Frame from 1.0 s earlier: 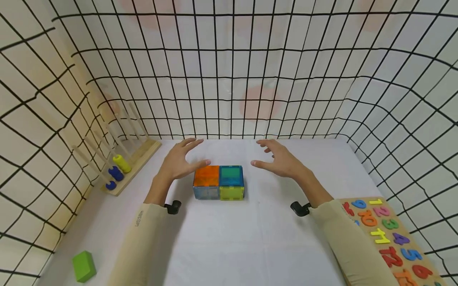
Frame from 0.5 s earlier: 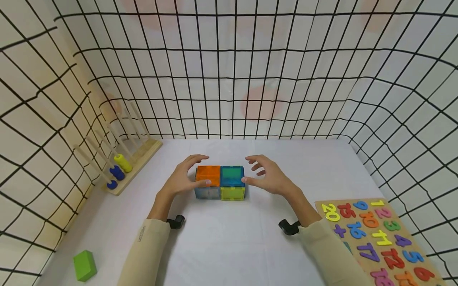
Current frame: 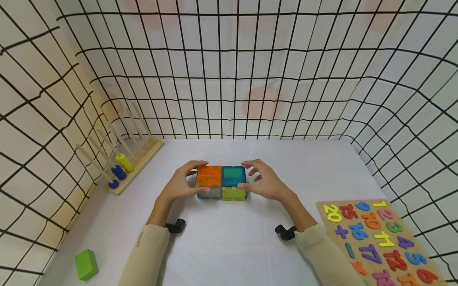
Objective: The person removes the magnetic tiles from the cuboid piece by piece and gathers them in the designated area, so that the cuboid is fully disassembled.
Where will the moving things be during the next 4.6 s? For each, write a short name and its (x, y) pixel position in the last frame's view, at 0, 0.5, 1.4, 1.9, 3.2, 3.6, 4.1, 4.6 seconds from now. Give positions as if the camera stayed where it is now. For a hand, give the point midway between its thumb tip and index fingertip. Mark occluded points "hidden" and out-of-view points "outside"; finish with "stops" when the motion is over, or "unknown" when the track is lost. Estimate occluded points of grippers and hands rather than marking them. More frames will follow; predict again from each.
magnetic tile box with orange top: (210, 181) (210, 181) (207, 181) (207, 181) (200, 182) stops
dark blue square magnetic tile: (233, 176) (233, 176) (230, 175) (231, 174) (248, 156) (247, 154) (244, 155) (242, 152)
left hand: (212, 175) (210, 176) (206, 175) (206, 175) (200, 176) stops
right hand: (243, 174) (238, 176) (232, 175) (233, 176) (251, 157) (250, 155) (246, 155) (244, 153)

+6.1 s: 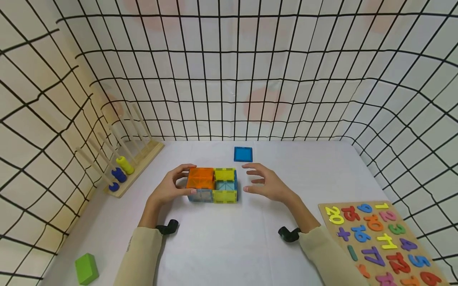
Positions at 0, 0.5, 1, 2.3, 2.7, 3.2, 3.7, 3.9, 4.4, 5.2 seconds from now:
dark blue square magnetic tile: (236, 185) (236, 185) (236, 185) (240, 185) (246, 183) (255, 168) (265, 157) stops
right hand: (246, 177) (242, 183) (238, 185) (242, 184) (246, 182) (255, 167) (265, 158) (267, 156) (266, 156) (263, 155)

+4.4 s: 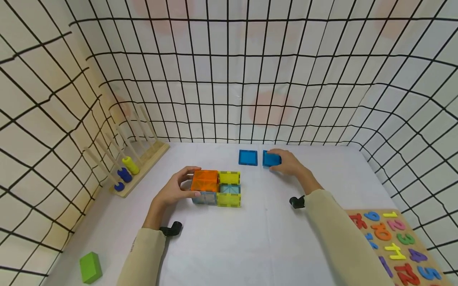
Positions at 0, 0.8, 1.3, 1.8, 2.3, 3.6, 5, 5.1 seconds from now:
yellow square magnetic tile: (229, 200) (229, 200) (229, 200) (229, 200) (229, 200) (230, 199) (280, 154) (286, 153)
right hand: (271, 160) (268, 159) (258, 165) (249, 180) (242, 190) (231, 196) (290, 149) (296, 148)

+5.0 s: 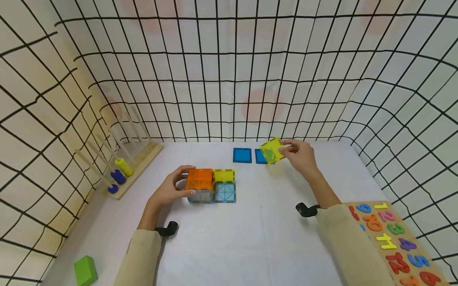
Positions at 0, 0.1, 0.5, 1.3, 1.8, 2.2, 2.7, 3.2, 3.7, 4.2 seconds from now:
yellow square magnetic tile: (273, 151) (279, 150) (289, 152) (287, 156) stops
right hand: (283, 145) (288, 145) (298, 148) (298, 158) (296, 152) (276, 155) (253, 165) (239, 171) (234, 171) (229, 170)

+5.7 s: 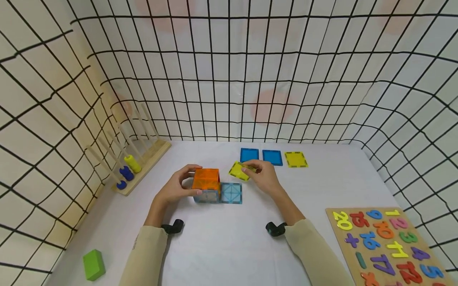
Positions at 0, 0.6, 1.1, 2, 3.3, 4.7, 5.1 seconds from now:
yellow square magnetic tile: (240, 172) (254, 174) (250, 177) stops
right hand: (245, 167) (260, 166) (258, 170) (258, 173) (232, 191) (226, 197) (226, 199)

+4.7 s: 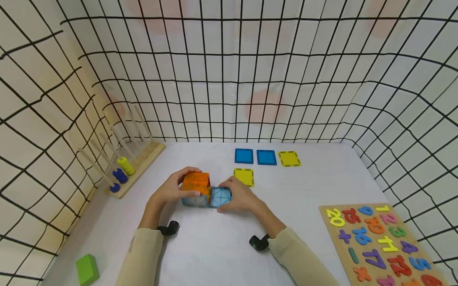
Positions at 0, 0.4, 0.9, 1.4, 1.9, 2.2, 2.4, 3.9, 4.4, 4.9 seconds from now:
pale blue translucent magnetic tile: (220, 197) (221, 198) (226, 197) (247, 187) (266, 178) stops
right hand: (221, 197) (221, 199) (226, 197) (247, 187) (266, 179) (270, 178) (269, 178) (231, 182) (223, 182) (218, 180)

